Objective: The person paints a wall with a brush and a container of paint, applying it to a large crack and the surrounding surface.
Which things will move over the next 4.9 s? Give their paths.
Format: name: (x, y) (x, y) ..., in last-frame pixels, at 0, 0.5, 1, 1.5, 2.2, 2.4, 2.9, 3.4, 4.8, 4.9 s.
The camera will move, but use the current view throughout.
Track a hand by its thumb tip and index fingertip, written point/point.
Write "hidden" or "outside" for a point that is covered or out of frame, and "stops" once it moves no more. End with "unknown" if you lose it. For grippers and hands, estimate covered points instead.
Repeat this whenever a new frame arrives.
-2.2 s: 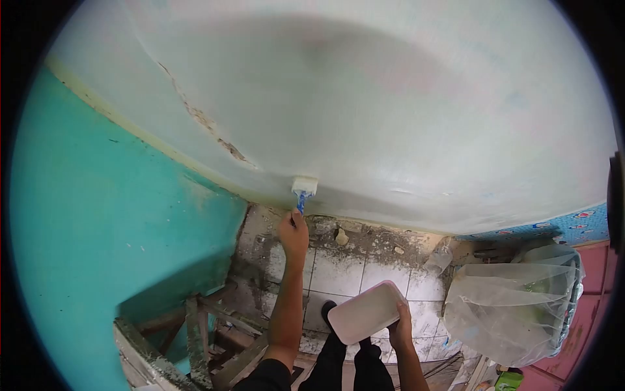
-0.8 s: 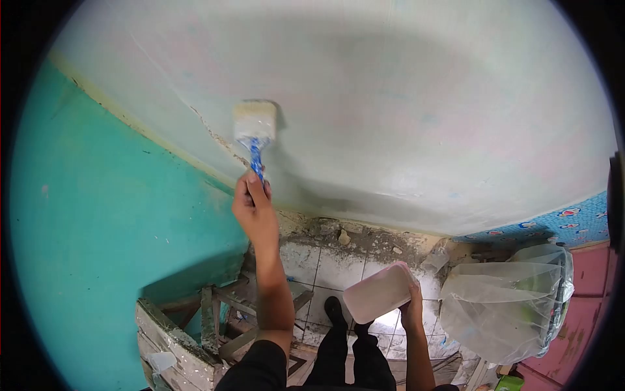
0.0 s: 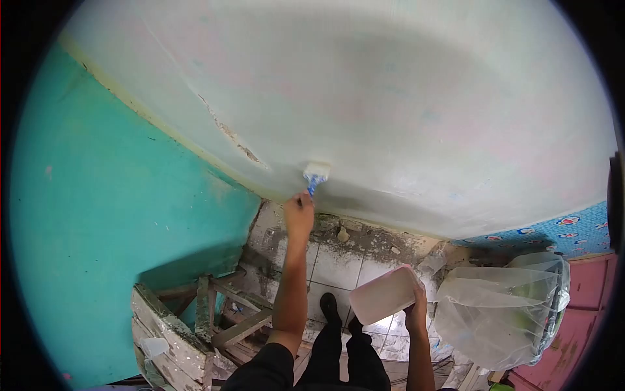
paintbrush with blue handle: (314, 180) (314, 170) (283, 170) (292, 183) (279, 178) (248, 156) (306, 204) (279, 173) (260, 133) (286, 163)
pink plastic paint container: (385, 295) (372, 297) (369, 296) (349, 294) (354, 288) (347, 287) (343, 292) (351, 307) (372, 241) (369, 240)
left hand: (306, 192)/(311, 203) (310, 192)/(316, 197) (275, 183)/(282, 194) (289, 197)/(292, 200) (272, 190)/(275, 199) (244, 181)/(254, 187) (303, 214)/(304, 218) (269, 182)/(273, 195) (255, 157)/(266, 167) (281, 183)/(286, 188)
right hand: (417, 288)/(413, 278) (406, 286)/(400, 276) (400, 286)/(395, 275) (381, 282)/(377, 273) (386, 280)/(383, 272) (380, 278)/(378, 269) (373, 284)/(371, 276) (385, 302)/(381, 292) (422, 220)/(412, 212) (420, 220)/(408, 212)

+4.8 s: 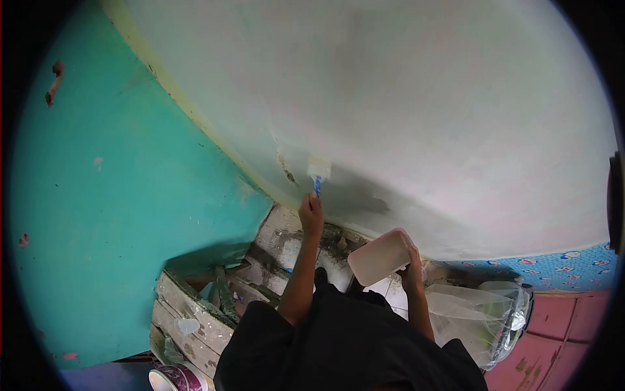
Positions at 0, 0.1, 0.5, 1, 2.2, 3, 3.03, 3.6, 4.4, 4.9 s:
paintbrush with blue handle: (318, 177) (326, 194) (327, 199) (315, 194) (317, 200) (291, 148) (291, 146) (323, 192) (331, 214) (300, 152)
pink plastic paint container: (380, 257) (378, 257) (375, 257) (363, 258) (356, 269) (351, 256) (352, 255) (368, 252) (384, 258) (385, 258)
left hand: (314, 194)/(318, 200) (321, 209)/(322, 212) (320, 207)/(319, 215) (308, 205)/(309, 207) (313, 210)/(315, 214) (281, 171)/(291, 176) (284, 171)/(294, 177) (315, 200)/(314, 209) (326, 220)/(325, 227) (293, 177)/(304, 186)
right hand: (412, 249)/(407, 242) (410, 249)/(404, 242) (406, 251)/(402, 244) (395, 253)/(391, 245) (387, 270)/(384, 262) (386, 250)/(382, 243) (386, 250)/(383, 242) (401, 244)/(396, 236) (416, 249)/(410, 240) (416, 252)/(410, 245)

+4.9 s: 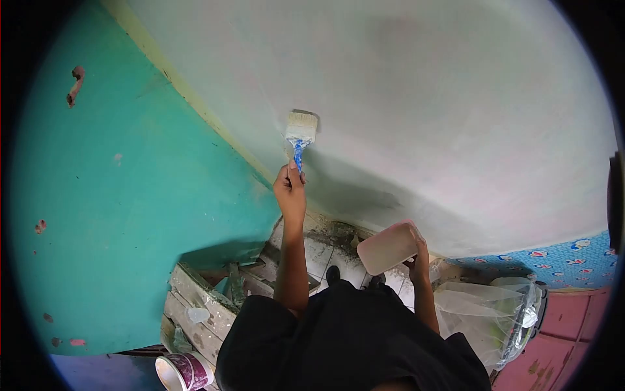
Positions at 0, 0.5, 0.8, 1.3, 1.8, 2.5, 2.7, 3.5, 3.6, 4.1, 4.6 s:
paintbrush with blue handle: (300, 142) (322, 199) (311, 162) (343, 195) (343, 159) (342, 209) (348, 213) (349, 231) (350, 230) (355, 226) (356, 227)
pink plastic paint container: (389, 247) (385, 249) (380, 246) (386, 248) (397, 249) (387, 249) (377, 245) (363, 244) (361, 244) (364, 243) (370, 241)
left hand: (294, 164)/(305, 173) (318, 205)/(318, 213) (302, 173)/(305, 185) (336, 207)/(336, 214) (334, 179)/(340, 191) (338, 219)/(336, 225) (336, 225)/(336, 226) (350, 228)/(345, 226) (351, 224)/(345, 224) (358, 220)/(350, 222) (352, 216)/(348, 220)
right hand: (419, 240)/(414, 235) (416, 241)/(412, 235) (412, 241)/(408, 234) (418, 244)/(413, 237) (428, 245)/(423, 238) (414, 240)/(412, 231) (404, 239)/(403, 230) (385, 235)/(384, 225) (385, 234)/(383, 225) (391, 230)/(385, 220) (397, 232)/(393, 221)

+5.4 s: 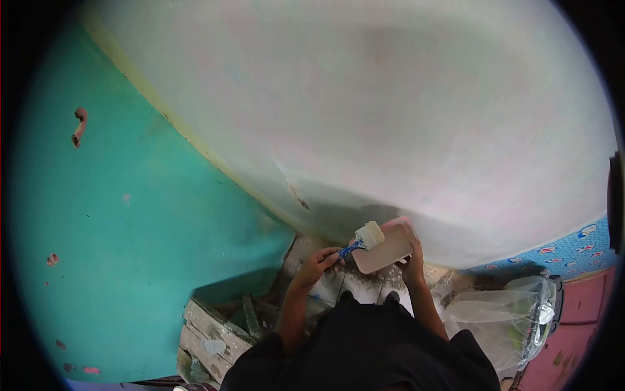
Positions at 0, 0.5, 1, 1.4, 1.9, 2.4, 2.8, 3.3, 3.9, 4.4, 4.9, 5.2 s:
paintbrush with blue handle: (359, 242) (272, 151) (311, 211) (304, 211) (234, 130) (301, 189) (315, 214) (281, 157) (315, 212) (242, 114) (311, 223) (281, 187)
pink plastic paint container: (384, 246) (370, 246) (369, 251) (362, 253) (364, 257) (372, 263) (375, 264) (370, 266) (376, 263) (369, 262) (378, 264) (371, 262)
left hand: (336, 255)/(342, 251) (263, 182)/(268, 179) (309, 226)/(312, 235) (300, 217)/(304, 228) (224, 160)/(238, 159) (298, 210)/(306, 210) (310, 223)/(313, 233) (278, 189)/(288, 190) (309, 218)/(314, 228) (233, 147)/(251, 147) (305, 232)/(307, 244) (271, 196)/(274, 212)
right hand: (413, 240)/(409, 234) (399, 243)/(396, 238) (397, 251)/(396, 245) (390, 251)/(389, 247) (391, 255)/(390, 249) (400, 261)/(398, 254) (402, 263)/(400, 257) (398, 263)/(396, 258) (403, 262)/(402, 256) (397, 258)/(395, 254) (406, 260)/(404, 255) (399, 257)/(398, 252)

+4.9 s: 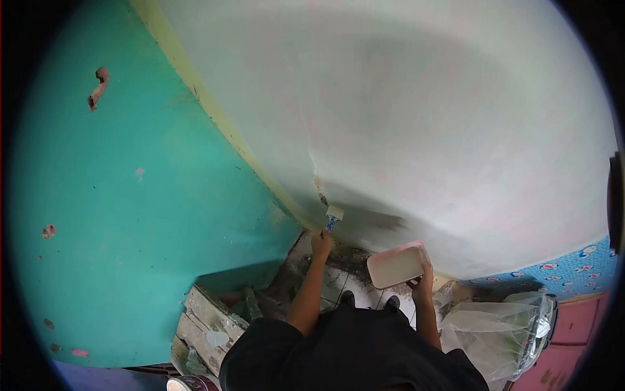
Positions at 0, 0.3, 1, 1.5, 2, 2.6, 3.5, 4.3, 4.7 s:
paintbrush with blue handle: (332, 219) (316, 177) (327, 211) (277, 116) (329, 208) (277, 87) (319, 184) (336, 215) (321, 177)
pink plastic paint container: (397, 265) (392, 263) (392, 267) (387, 266) (386, 268) (383, 269) (372, 277) (369, 280) (366, 278)
left hand: (325, 227)/(326, 239) (305, 186)/(305, 202) (320, 221)/(319, 231) (266, 144)/(278, 164) (320, 215)/(321, 226) (262, 116)/(281, 117) (311, 200)/(314, 210) (330, 222)/(330, 227) (314, 200)/(321, 203)
right hand: (426, 263)/(422, 258) (421, 259)/(417, 255) (420, 263)/(418, 259) (415, 261)/(413, 257) (414, 263)/(411, 258) (411, 265)/(408, 261) (398, 269)/(399, 265) (395, 274)/(395, 270) (390, 272)/(392, 267)

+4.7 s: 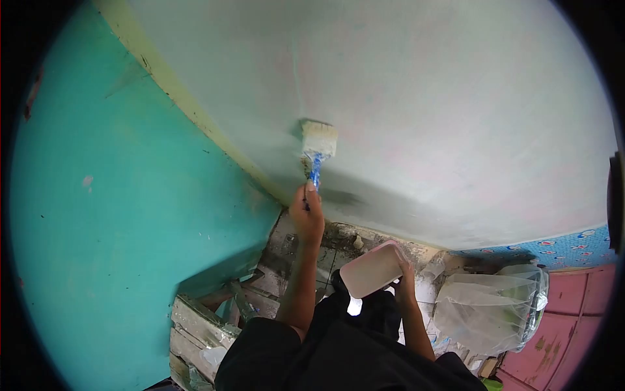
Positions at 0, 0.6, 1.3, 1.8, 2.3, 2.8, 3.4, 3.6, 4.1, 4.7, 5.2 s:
paintbrush with blue handle: (317, 156) (333, 206) (349, 166) (336, 206) (318, 160) (322, 207) (318, 167) (320, 181) (317, 180) (319, 234) (339, 261)
pink plastic paint container: (373, 270) (380, 272) (384, 274) (386, 277) (374, 275) (377, 278) (371, 275) (372, 275) (371, 275) (359, 265) (351, 267)
left hand: (311, 188)/(320, 190) (329, 219)/(330, 225) (341, 190)/(346, 192) (333, 215)/(335, 222) (309, 188)/(314, 190) (318, 216)/(318, 222) (310, 193)/(314, 196) (315, 201)/(317, 203) (309, 195)/(311, 204) (303, 246)/(301, 242) (339, 253)/(329, 255)
right hand: (401, 262)/(399, 254) (408, 265)/(403, 254) (411, 264)/(402, 252) (413, 268)/(404, 258) (404, 261)/(392, 253) (406, 264)/(396, 257) (399, 257)/(391, 251) (399, 260)/(391, 254) (399, 258)/(389, 252) (390, 251)/(385, 244) (382, 252)/(374, 242)

